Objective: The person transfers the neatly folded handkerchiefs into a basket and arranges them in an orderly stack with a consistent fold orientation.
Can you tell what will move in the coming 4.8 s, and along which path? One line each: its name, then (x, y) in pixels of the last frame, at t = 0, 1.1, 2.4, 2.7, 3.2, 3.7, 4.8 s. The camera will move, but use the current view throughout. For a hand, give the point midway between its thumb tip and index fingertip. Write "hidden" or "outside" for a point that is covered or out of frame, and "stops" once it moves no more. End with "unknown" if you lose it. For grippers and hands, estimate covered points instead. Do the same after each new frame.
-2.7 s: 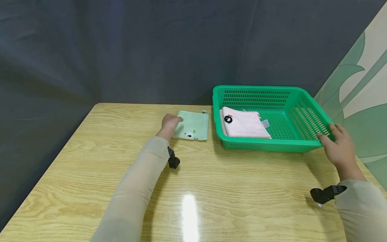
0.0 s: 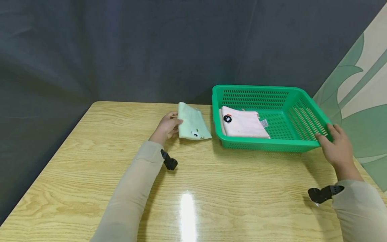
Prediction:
light green folded handkerchief: (193, 123) (192, 115) (196, 102) (199, 100) (204, 98) (210, 98) (234, 100)
left hand: (186, 116) (188, 107) (191, 94) (192, 91) (196, 90) (202, 90) (226, 92)

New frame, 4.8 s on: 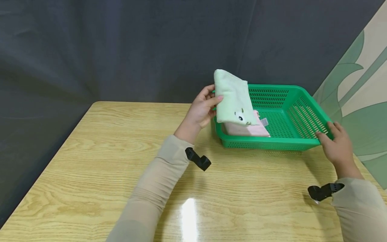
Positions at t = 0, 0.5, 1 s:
light green folded handkerchief: (233, 99) (244, 102) (253, 105)
left hand: (226, 91) (236, 94) (245, 98)

